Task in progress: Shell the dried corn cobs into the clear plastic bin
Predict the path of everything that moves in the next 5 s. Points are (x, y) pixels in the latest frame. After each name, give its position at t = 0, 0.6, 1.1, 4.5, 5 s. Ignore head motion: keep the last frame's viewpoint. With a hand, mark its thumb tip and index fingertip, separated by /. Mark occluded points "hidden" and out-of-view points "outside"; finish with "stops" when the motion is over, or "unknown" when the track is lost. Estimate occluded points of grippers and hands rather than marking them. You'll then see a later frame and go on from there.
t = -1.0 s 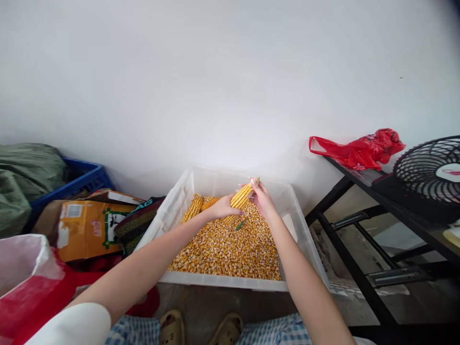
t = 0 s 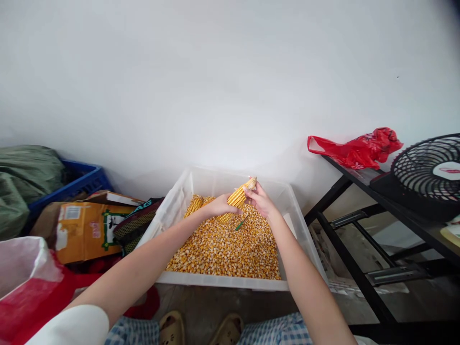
dried yellow corn cob: (236, 199) (238, 197) (248, 202) (250, 205) (251, 209)
left hand: (241, 212)/(244, 200) (242, 210)/(243, 197) (238, 208)/(242, 202) (242, 217)/(244, 205) (249, 223)/(245, 210)
right hand: (246, 191)/(249, 179) (254, 184)/(250, 179) unknown

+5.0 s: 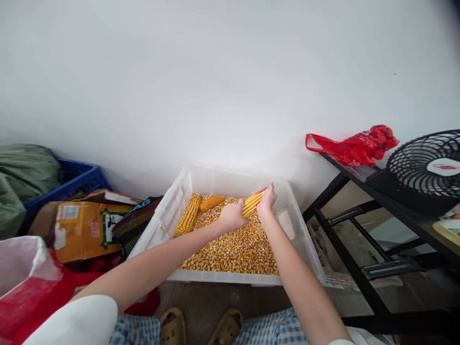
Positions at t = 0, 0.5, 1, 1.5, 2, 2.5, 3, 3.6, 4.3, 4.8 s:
left hand: (248, 220)/(244, 207) (247, 214)/(238, 204) (246, 219)/(241, 207) (248, 213)/(241, 205) (243, 218)/(239, 207) (245, 217)/(244, 210) (244, 211)/(238, 204) (247, 221)/(244, 210) (238, 208)/(242, 197) (244, 219)/(241, 205)

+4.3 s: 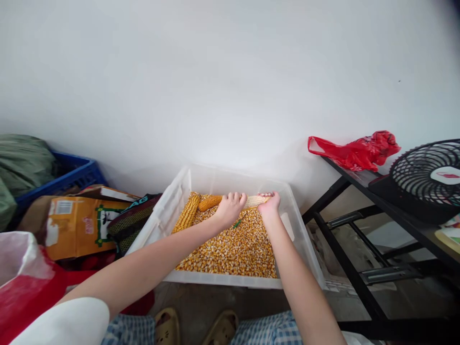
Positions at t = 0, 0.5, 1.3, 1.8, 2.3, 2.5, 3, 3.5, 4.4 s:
dried yellow corn cob: (250, 201) (248, 205) (243, 212) (245, 210) (249, 204) (248, 201) (246, 206) (252, 204) (246, 202)
left hand: (238, 209)/(243, 198) (244, 220)/(241, 206) (248, 216)/(249, 218) (251, 223)/(252, 217) (245, 213)/(241, 205) (247, 213)/(242, 203) (250, 217)/(251, 217) (256, 218)/(250, 207) (251, 215)/(247, 202)
right hand: (274, 190)/(271, 196) (276, 182)/(267, 190) (275, 182)/(266, 192) (271, 182)/(259, 192) (275, 192)/(264, 194) (273, 191)/(262, 190) (267, 181)/(256, 189) (274, 187)/(262, 193) (270, 179)/(257, 186)

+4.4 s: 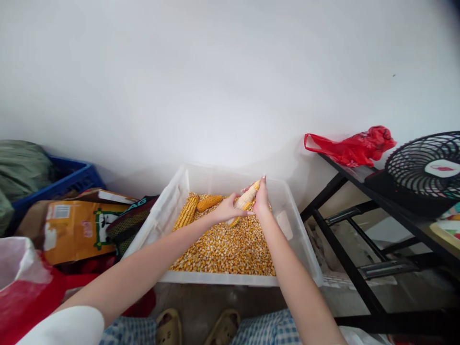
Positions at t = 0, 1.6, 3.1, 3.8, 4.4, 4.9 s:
dried yellow corn cob: (244, 201) (230, 216) (236, 210) (242, 203) (238, 207) (235, 213)
right hand: (267, 177)/(254, 185) (237, 186)/(234, 197) (252, 184)/(250, 193) (269, 182)/(263, 191) (261, 180)/(257, 190) (248, 182)/(244, 194)

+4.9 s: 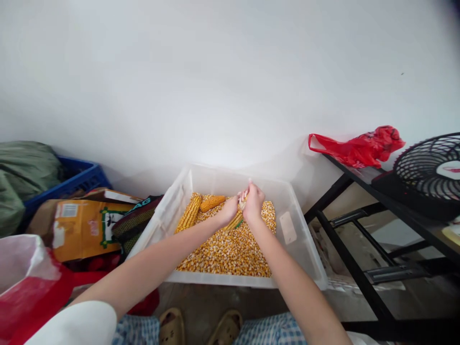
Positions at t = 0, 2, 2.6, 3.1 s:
dried yellow corn cob: (238, 214) (243, 206) (246, 205) (240, 210)
left hand: (240, 195)/(246, 200) (231, 186)/(230, 201) unknown
right hand: (251, 183)/(247, 195) (269, 184)/(267, 192) (271, 185)/(271, 191) (264, 183)/(264, 192)

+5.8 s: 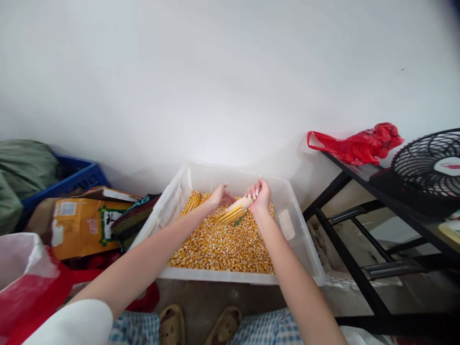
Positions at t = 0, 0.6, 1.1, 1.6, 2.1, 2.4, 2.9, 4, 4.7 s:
dried yellow corn cob: (236, 209) (239, 210) (242, 205) (237, 214) (230, 211) (244, 203) (235, 213) (234, 209) (230, 214)
right hand: (261, 178)/(260, 193) (260, 179)/(261, 194) (262, 179)/(255, 193) (252, 179)/(249, 196) (248, 181)/(247, 197) (269, 182)/(266, 193) (251, 179)/(248, 197) (258, 179)/(256, 194) (247, 181)/(245, 198)

